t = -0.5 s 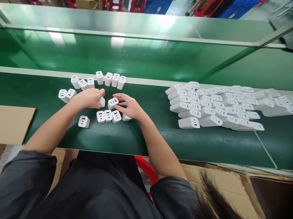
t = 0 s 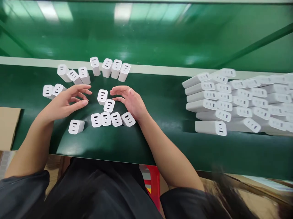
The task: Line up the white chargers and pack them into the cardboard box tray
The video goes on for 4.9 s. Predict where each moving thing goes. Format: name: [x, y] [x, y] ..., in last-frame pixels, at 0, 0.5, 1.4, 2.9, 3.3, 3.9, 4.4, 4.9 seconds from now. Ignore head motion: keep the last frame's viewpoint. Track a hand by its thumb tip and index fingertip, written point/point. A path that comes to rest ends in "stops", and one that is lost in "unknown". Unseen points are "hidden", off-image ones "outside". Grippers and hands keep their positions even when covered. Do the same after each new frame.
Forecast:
white charger: [102, 97] [102, 97] [102, 97] [102, 97] [103, 100] [121, 87] [180, 78] hidden
white charger: [109, 106] [109, 106] [109, 106] [110, 101] [111, 101] [130, 92] [200, 76] hidden
white charger: [96, 120] [96, 120] [96, 120] [96, 120] [96, 120] [96, 120] [96, 120] [85, 123]
white charger: [106, 119] [106, 119] [106, 119] [106, 119] [106, 119] [106, 119] [106, 119] [95, 122]
white charger: [116, 119] [116, 119] [116, 119] [116, 119] [116, 119] [116, 119] [116, 119] [104, 122]
white charger: [128, 119] [128, 119] [128, 119] [128, 119] [128, 119] [128, 119] [128, 119] [113, 124]
left hand: [88, 102]/[92, 87] [92, 107]/[101, 106] [96, 111]/[100, 111] [90, 105]/[100, 96] [84, 100]/[98, 95] [82, 97]/[95, 93] [81, 100]/[94, 96] [94, 133]/[93, 110]
right hand: [127, 89]/[114, 90] [125, 92]/[114, 95] [121, 98]/[116, 114] [110, 98]/[110, 96] [105, 106]/[104, 94] [121, 91]/[124, 82] [176, 78]/[188, 66] [108, 137]/[98, 114]

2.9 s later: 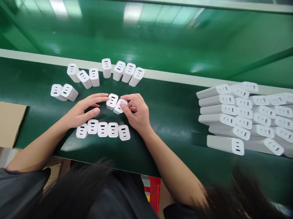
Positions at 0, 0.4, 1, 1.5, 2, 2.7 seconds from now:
white charger: [112, 102] [111, 103] [131, 91] [197, 87] hidden hidden
white charger: [120, 106] [121, 106] [141, 98] [222, 88] hidden hidden
white charger: [124, 132] [124, 132] [124, 132] [124, 132] [121, 131] [118, 126]
left hand: [100, 110]/[110, 101] [94, 105]/[108, 99] [91, 100]/[104, 96] [91, 103]/[103, 99] [100, 138]/[101, 114] [111, 135]/[107, 116]
right hand: [121, 103]/[120, 101] [114, 111]/[114, 98] [132, 96]/[135, 87] [193, 87]/[208, 75] [114, 145]/[106, 119] [109, 135]/[107, 118]

